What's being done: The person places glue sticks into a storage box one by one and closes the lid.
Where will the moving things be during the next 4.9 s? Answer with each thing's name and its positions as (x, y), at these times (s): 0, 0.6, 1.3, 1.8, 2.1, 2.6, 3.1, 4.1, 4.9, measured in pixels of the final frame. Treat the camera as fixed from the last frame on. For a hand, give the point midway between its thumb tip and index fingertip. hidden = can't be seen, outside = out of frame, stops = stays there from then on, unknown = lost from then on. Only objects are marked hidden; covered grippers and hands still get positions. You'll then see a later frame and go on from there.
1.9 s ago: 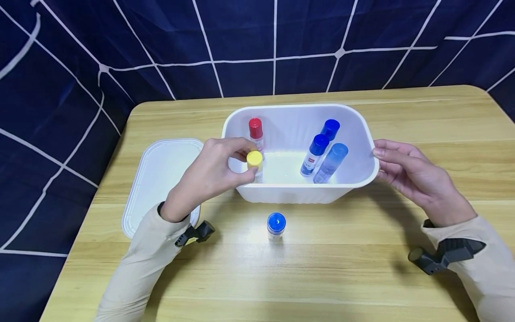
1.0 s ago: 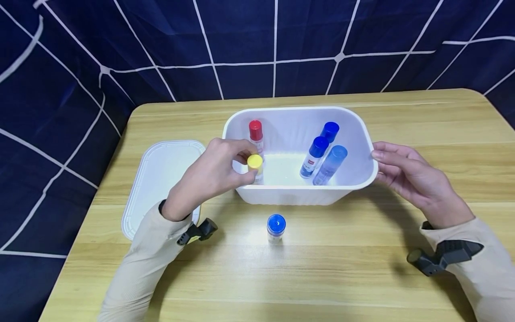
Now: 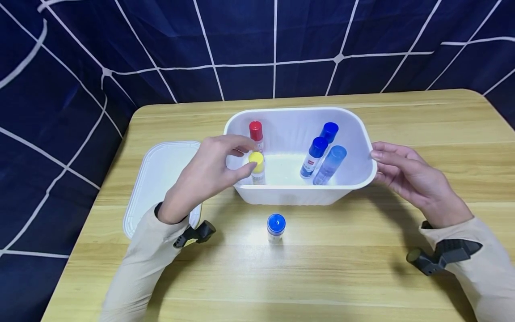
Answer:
blue-capped glue stick: (276, 228) (276, 228) (276, 228) (276, 228) (276, 228) (276, 227) (276, 226) (279, 212) (278, 196)
left hand: (261, 157) (260, 174) (267, 216) (280, 226) (283, 225) (285, 228) (285, 225) (287, 207) (287, 186)

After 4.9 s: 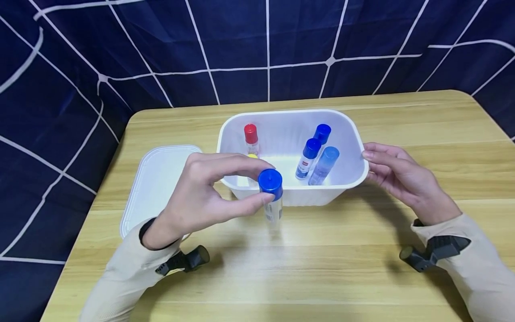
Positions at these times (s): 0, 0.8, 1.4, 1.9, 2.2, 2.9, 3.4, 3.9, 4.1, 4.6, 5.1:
blue-capped glue stick: (272, 196) (272, 176) (274, 151) (272, 148) (271, 146) (267, 146) (268, 149) (270, 153) (269, 153) (268, 159) (268, 162)
left hand: (280, 186) (275, 163) (274, 131) unknown

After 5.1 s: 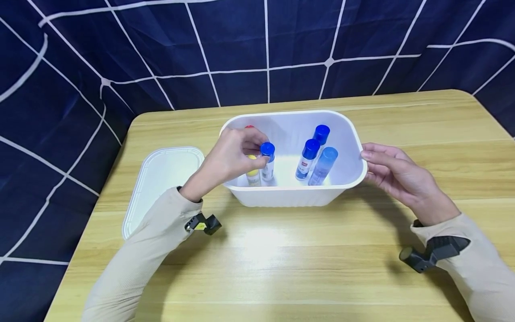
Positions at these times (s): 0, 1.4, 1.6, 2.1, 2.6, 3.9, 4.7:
left hand: (275, 154) (278, 154) (278, 152) (270, 142) (229, 152) (139, 227) (130, 239)

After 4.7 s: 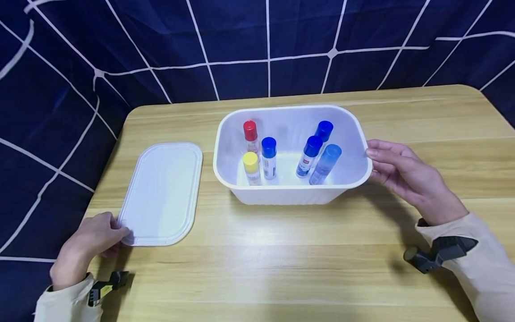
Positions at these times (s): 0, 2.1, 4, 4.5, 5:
white plastic box lid: (161, 192) (159, 159) (154, 110) (159, 97) (175, 83)
left hand: (126, 237) (125, 192) (114, 159) (115, 155) (121, 145)

